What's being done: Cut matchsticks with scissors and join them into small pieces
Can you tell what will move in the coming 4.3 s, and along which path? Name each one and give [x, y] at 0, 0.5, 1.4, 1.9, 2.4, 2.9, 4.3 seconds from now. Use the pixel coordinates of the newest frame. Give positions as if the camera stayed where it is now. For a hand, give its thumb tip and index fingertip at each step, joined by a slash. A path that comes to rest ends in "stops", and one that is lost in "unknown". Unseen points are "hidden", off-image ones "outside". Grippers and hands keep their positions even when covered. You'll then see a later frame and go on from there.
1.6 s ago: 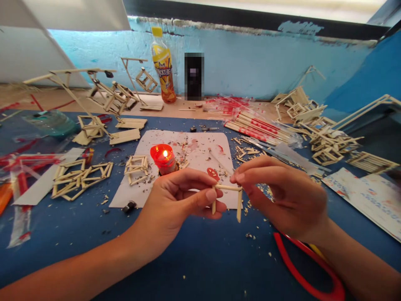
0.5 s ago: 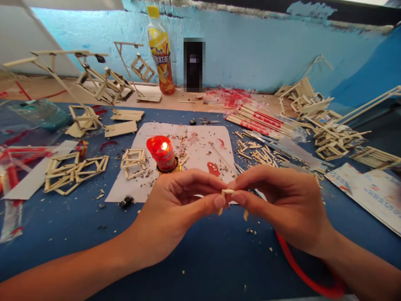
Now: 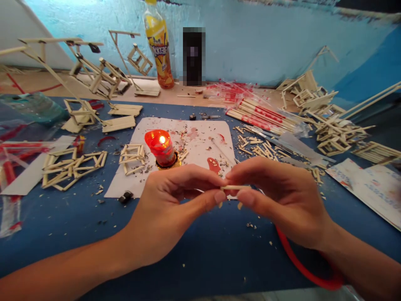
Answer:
scissors with red and yellow handles: [291, 247] [291, 247] [291, 247] [291, 247] [291, 247] [291, 247] [277, 205]
left hand: [229, 195]/[230, 188] [225, 189]/[225, 181] [223, 189]/[227, 180] [225, 190]/[228, 181] [226, 195]/[226, 192] [221, 191]/[220, 185] unknown
right hand: [233, 193]/[229, 184] [237, 188]/[237, 185] [239, 187]/[239, 192] [238, 187]/[236, 191] [237, 190]/[235, 193] [238, 194]/[241, 177] [294, 226]/[292, 223]

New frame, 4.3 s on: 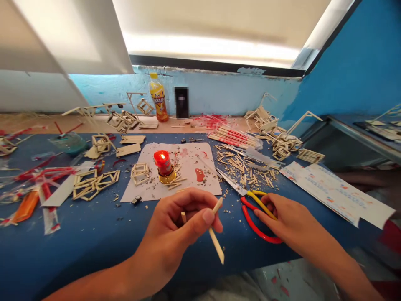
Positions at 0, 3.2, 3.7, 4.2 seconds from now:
scissors with red and yellow handles: [249, 199] hidden [245, 195] [232, 179]
L-shaped joined stick piece: [213, 232] [222, 226] [216, 235] [222, 215]
short wooden stick: [184, 218] [190, 227] [189, 225] [198, 211]
left hand: [217, 208]/[219, 211] [219, 203]/[216, 217] [225, 203]/[223, 218] [232, 195]/[220, 207]

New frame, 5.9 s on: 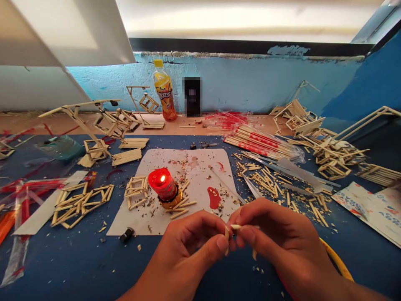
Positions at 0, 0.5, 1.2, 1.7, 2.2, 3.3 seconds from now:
L-shaped joined stick piece: [243, 232] [243, 228] [239, 234] [241, 240] [248, 248] outside
short wooden stick: [227, 240] [228, 237] [228, 241] [228, 245] [230, 246] [193, 297]
left hand: [238, 235]/[238, 242] [236, 232]/[244, 240] [236, 239]/[243, 244] [238, 243]/[250, 236] [235, 246]/[250, 236] outside
right hand: [239, 229]/[236, 235] [235, 228]/[235, 232] [237, 233]/[237, 236] [235, 236]/[238, 243] [237, 245]/[247, 249] outside/[263, 281]

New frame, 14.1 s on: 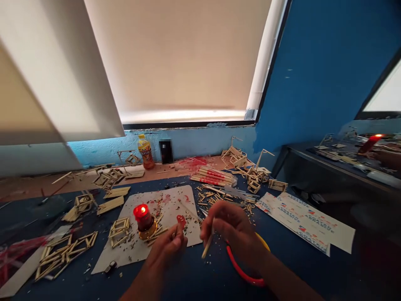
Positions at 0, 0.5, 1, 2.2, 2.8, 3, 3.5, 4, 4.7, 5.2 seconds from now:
L-shaped joined stick piece: [208, 242] [185, 215] [180, 230] [179, 233] [183, 237] [182, 237] [182, 237] [182, 239] [184, 237] [193, 250]
short wooden stick: hidden hidden [170, 229] [174, 234] [176, 235] [176, 238] [175, 241] [175, 245] [175, 244] [167, 263]
left hand: [189, 232]/[183, 251] [176, 228]/[182, 239] [168, 224]/[175, 237] [175, 231]/[176, 246] [179, 232]/[177, 246] [179, 232]/[177, 246] [180, 232]/[178, 244] [181, 234]/[178, 246] [182, 234]/[180, 246] [171, 254]/[171, 270]
right hand: [209, 222]/[203, 228] [181, 213]/[182, 209] [180, 229]/[180, 229] [177, 235]/[179, 235] [177, 235]/[182, 237] [177, 236]/[184, 238] [176, 236]/[185, 238] [177, 237]/[187, 239] [178, 233]/[186, 235] [181, 244]/[183, 245]

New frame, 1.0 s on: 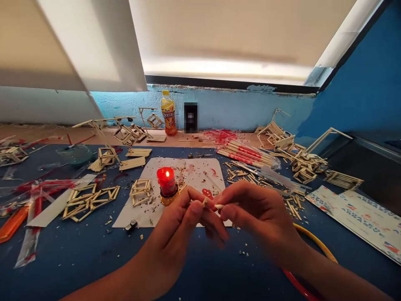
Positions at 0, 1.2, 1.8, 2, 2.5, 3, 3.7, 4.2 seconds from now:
L-shaped joined stick piece: [222, 208] [217, 212] [222, 218] [222, 219] [224, 220] [224, 222] [226, 220] [230, 235]
short wooden stick: [205, 203] [210, 212] [210, 213] [211, 217] [211, 221] [209, 226] [209, 224] [195, 244]
left hand: [202, 197]/[211, 216] [212, 208]/[210, 228] [216, 209]/[212, 227] [217, 210]/[212, 227] [218, 211]/[214, 226] [219, 213]/[215, 228] [220, 214]/[217, 229] [201, 235]/[200, 253]
right hand: [220, 208]/[221, 207] [215, 214]/[218, 215] [213, 214]/[220, 217] [214, 215]/[224, 220] [215, 215]/[230, 223] [216, 217]/[232, 223] [216, 212]/[227, 216] [212, 223]/[213, 224]

